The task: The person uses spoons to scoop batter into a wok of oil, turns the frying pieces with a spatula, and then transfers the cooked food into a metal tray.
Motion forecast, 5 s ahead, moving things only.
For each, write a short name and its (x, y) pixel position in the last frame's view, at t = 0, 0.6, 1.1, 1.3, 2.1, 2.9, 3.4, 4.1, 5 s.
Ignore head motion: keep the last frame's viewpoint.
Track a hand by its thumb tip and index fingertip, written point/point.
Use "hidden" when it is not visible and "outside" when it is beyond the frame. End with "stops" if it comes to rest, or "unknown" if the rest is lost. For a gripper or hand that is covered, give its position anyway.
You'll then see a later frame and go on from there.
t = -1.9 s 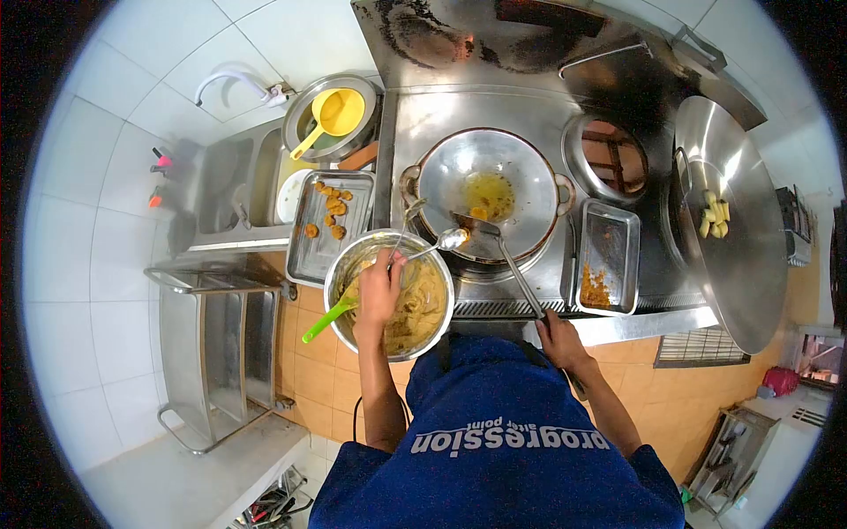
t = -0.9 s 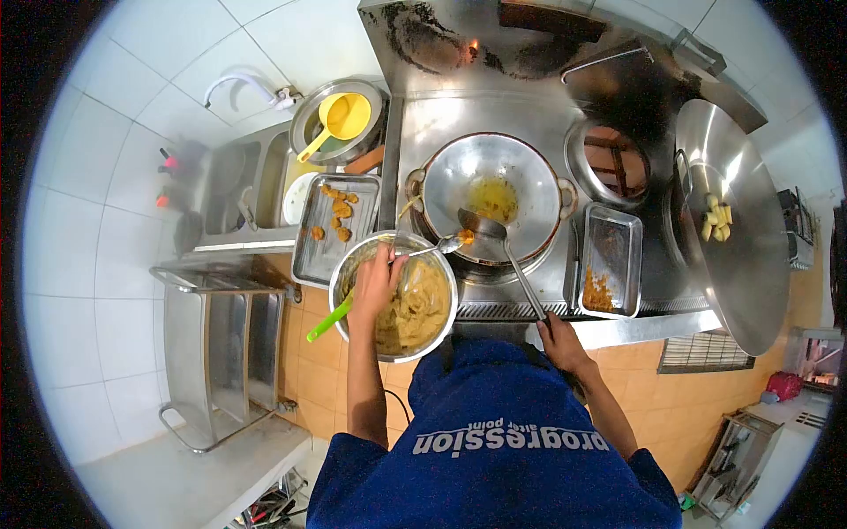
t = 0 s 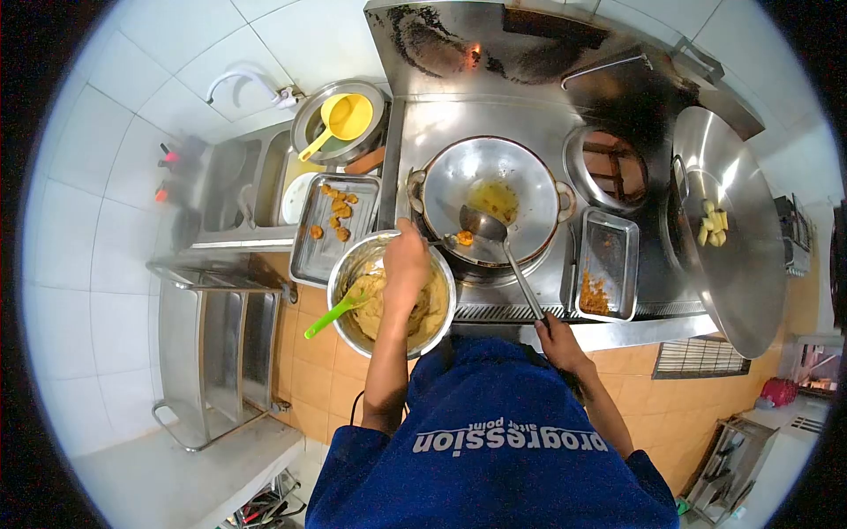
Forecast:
long metal spatula with wooden handle: (524, 284) (526, 286) (525, 285) (525, 285) (527, 285) (529, 287) (527, 288) (530, 287) (497, 259)
metal spoon: (441, 239) (442, 238) (442, 240) (442, 240) (444, 242) (442, 246) (448, 243) (453, 238) (355, 215)
metal spoon: (412, 212) (409, 205) (409, 207) (408, 207) (414, 212) hidden hidden (419, 206) (294, 212)
golden fried fritter: (464, 238) (466, 238) (467, 238) (467, 239) (468, 239) (473, 241) (470, 241) (479, 237) (419, 191)
left hand: (423, 236)/(408, 227) (416, 236)/(411, 228) (424, 235)/(413, 227) (424, 238)/(412, 228) (422, 236)/(416, 231) (423, 243)/(411, 236) (424, 244)/(417, 236) (440, 231)/(429, 225) (329, 224)/(315, 230)
right hand: (537, 320)/(542, 318) (537, 320)/(543, 318) (536, 321)/(544, 315) (536, 321)/(543, 314) (537, 320)/(543, 314) (540, 320)/(543, 319) (537, 319)/(541, 319) (540, 314)/(537, 326) (510, 268)/(502, 286)

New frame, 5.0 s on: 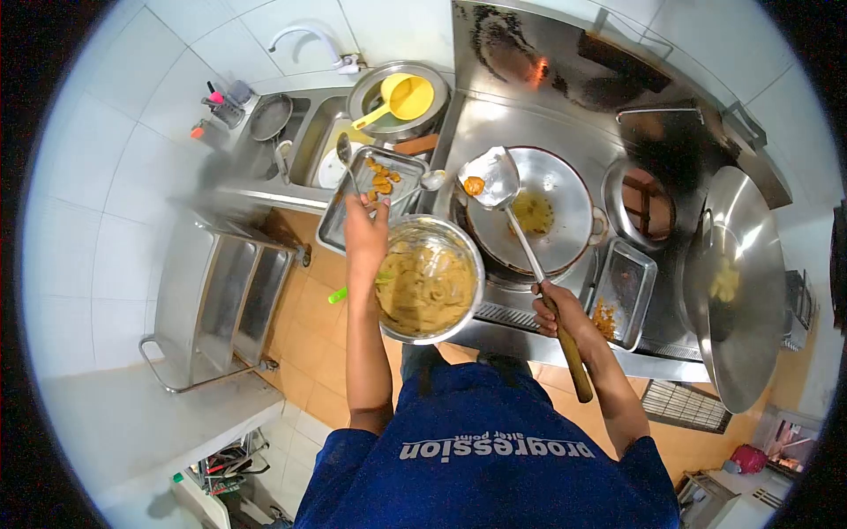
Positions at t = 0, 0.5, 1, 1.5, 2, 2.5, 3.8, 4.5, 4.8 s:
long metal spatula with wooden handle: (535, 266) (391, 206) (374, 195) (527, 273) (597, 298) (581, 288) (574, 298) (590, 291) (592, 291)
metal spoon: (412, 193) (305, 194) (315, 185) (407, 186) (486, 223) (470, 221) (510, 224) (499, 220) (488, 227)
metal spoon: (352, 176) (268, 183) (281, 174) (358, 163) (435, 200) (416, 198) hidden (464, 181) (451, 190)
golden fried fritter: (474, 185) (365, 169) hidden hidden hidden hidden hidden hidden hidden
golden fried fritter: hidden (518, 227) (518, 227) (518, 227) (518, 227) (518, 227) (526, 228) (540, 221) (540, 221)
left hand: (385, 196)/(368, 198) (290, 197)/(280, 200) (300, 188)/(291, 189) (381, 188)/(370, 189) (463, 221)/(445, 222) (443, 224)/(426, 226) (496, 220)/(488, 205) (483, 214)/(470, 208) (470, 219)/(457, 216)
right hand: (545, 276)/(534, 292) (412, 211)/(424, 226) (404, 213)/(423, 213) (536, 301)/(529, 315) (578, 310)/(575, 320) (571, 297)/(570, 304) (562, 309)/(566, 313) (576, 304)/(583, 305) (579, 297)/(582, 300)

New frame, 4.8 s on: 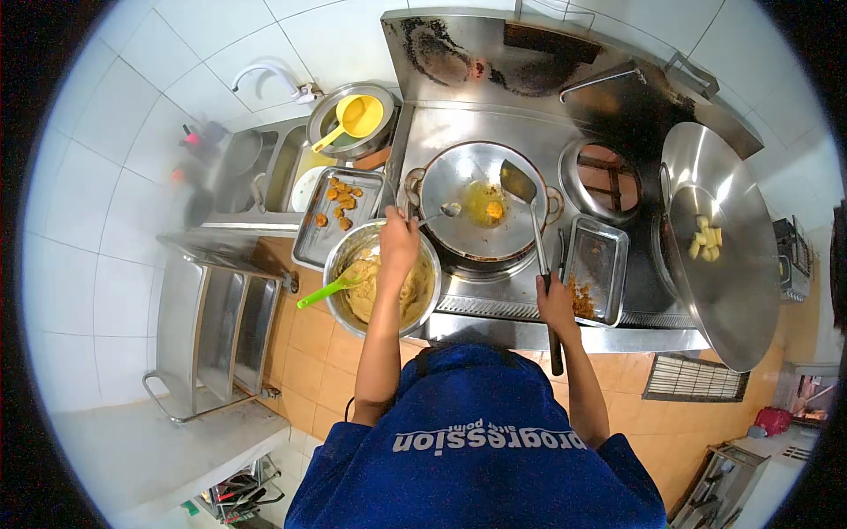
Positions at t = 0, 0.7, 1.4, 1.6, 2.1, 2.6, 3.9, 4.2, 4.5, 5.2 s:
long metal spatula with wooden handle: (543, 262) (540, 278) (550, 289) stops
metal spoon: (431, 218) (421, 230) (416, 230) (420, 230) (434, 234) (426, 244) (418, 234) (412, 237) (419, 234) (463, 234)
metal spoon: (392, 189) (376, 207) (365, 215) (369, 214) (380, 222) (371, 235) (378, 206) (372, 209) (379, 205) (419, 212)
left hand: (413, 213)/(401, 212) (403, 230)/(388, 232) (394, 234)/(377, 235) (399, 234)/(382, 235) (410, 240)/(391, 241) (402, 251)/(385, 254) (398, 230)/(387, 229) (392, 233)/(380, 232) (398, 231)/(386, 231) (442, 232)/(427, 231)
right hand: (539, 274)/(545, 278) (538, 299)/(547, 297) (563, 318)/(571, 309) (561, 314)/(569, 305) (560, 317)/(571, 305) (557, 317)/(562, 312) (414, 366)/(418, 360) (397, 367)/(403, 363) (407, 353)/(414, 351) (493, 290)/(496, 295)

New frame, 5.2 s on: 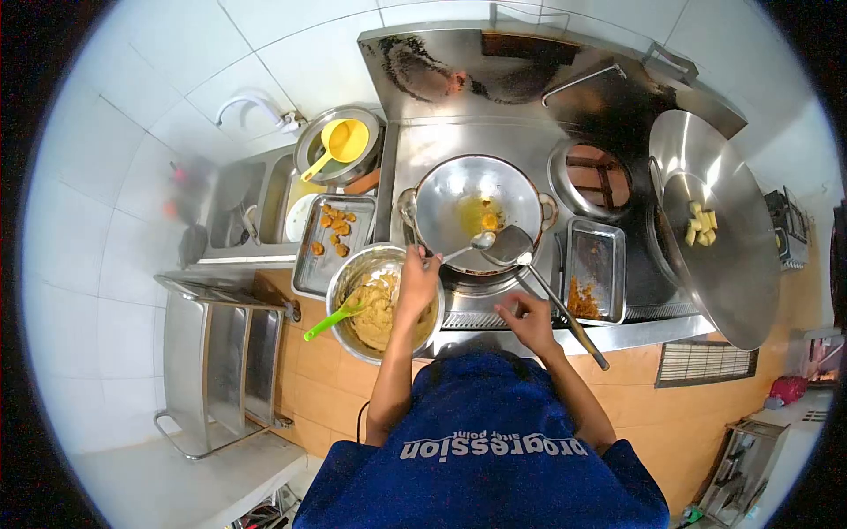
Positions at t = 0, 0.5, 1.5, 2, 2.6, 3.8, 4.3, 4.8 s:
metal spoon: (462, 251) (497, 242) (475, 245) (488, 241) (497, 241) (515, 232) (515, 234) (515, 242)
metal spoon: (416, 234) (455, 244) (454, 244) (467, 229) (471, 239) hidden (485, 226) (488, 240)
left hand: (440, 252)/(425, 252) (475, 261)/(470, 264) (472, 264)/(465, 267) (481, 252)/(473, 252) (474, 254)/(476, 263) (650, 433)/(659, 421) (701, 487)/(710, 473) (574, 303)/(566, 301)
right hand: (497, 304)/(501, 308) (487, 254)/(484, 268) (476, 257)/(475, 271) (491, 252)/(485, 268) (489, 254)/(478, 257) (502, 247)/(490, 254) (505, 249)/(497, 249) (505, 261)/(496, 264)

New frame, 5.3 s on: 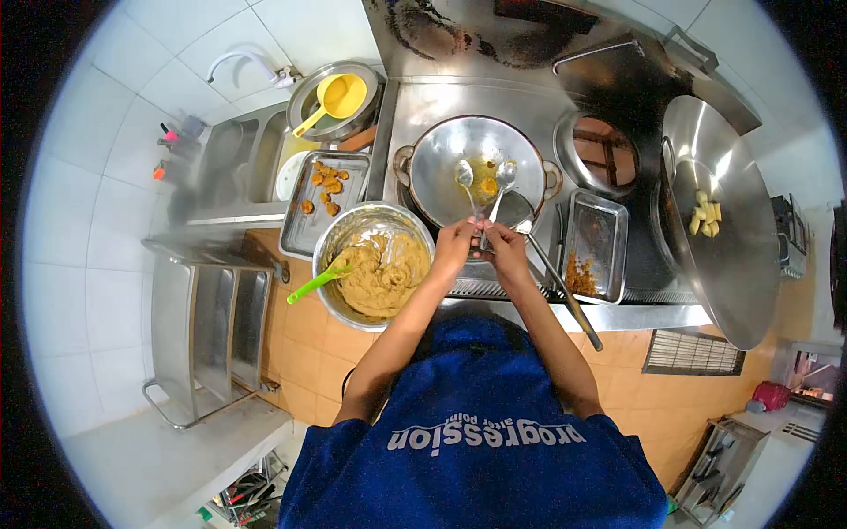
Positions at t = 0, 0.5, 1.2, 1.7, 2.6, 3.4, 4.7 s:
metal spoon: (499, 197) (495, 213) (495, 219) (504, 188) (487, 193) (466, 189) (494, 208)
metal spoon: (470, 197) (460, 203) (455, 212) (470, 195) (465, 199) (446, 193) (477, 212)
left hand: (473, 215)/(485, 222) (459, 218)/(467, 220) (456, 231)/(462, 237) (478, 209)/(481, 215) (480, 218)/(482, 220) (457, 215)/(461, 221) (483, 226)/(487, 236)
right hand: (488, 219)/(476, 221) (486, 233)/(474, 239) (473, 237)/(466, 240) (484, 207)/(478, 218) (484, 214)/(477, 216) (502, 228)/(506, 233) (500, 232)/(494, 236)

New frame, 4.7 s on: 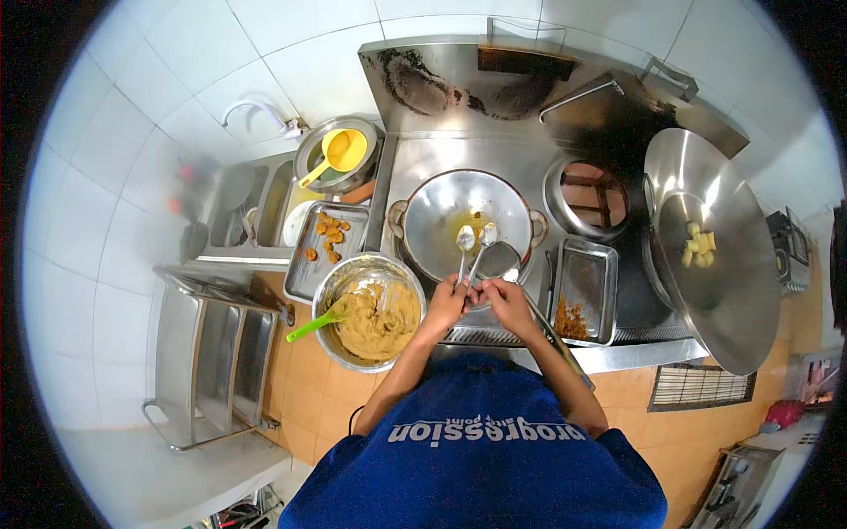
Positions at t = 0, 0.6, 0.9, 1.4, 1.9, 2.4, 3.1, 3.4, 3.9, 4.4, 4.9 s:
long metal spatula with wooden handle: (540, 313) (540, 313) (536, 311) (541, 308) (539, 293) (531, 285) (507, 297) (513, 300) (500, 303) (513, 291) (531, 279)
metal spoon: (478, 258) (473, 257) (434, 251) (438, 246) (444, 247) (438, 250) (415, 245) (419, 245) (415, 243) (417, 245) (421, 246)
metal spoon: (462, 262) (454, 259) (416, 257) (420, 253) (428, 246) (421, 251) (397, 250) (400, 250) stops
golden fried fritter: (479, 236) (479, 236) (479, 236) (479, 236) (479, 236) (479, 236) (443, 257) (445, 256) (445, 256) (450, 246) (469, 224)
left hand: (467, 275)/(472, 284) (460, 280)/(464, 284) (426, 277)/(432, 283) (430, 272)/(437, 278) (427, 264)/(431, 266) (422, 267)/(424, 272) (400, 267)/(403, 266) (402, 267)/(406, 267) stops
right hand: (483, 280)/(478, 284) (484, 280)/(486, 287) (539, 319)/(550, 305) (553, 335)/(563, 327) (539, 314)/(544, 289) (534, 301)/(538, 271) (513, 310)/(510, 291) (519, 318)/(516, 296) (507, 319)/(504, 297) (518, 306)/(520, 282) (530, 295)/(532, 273)

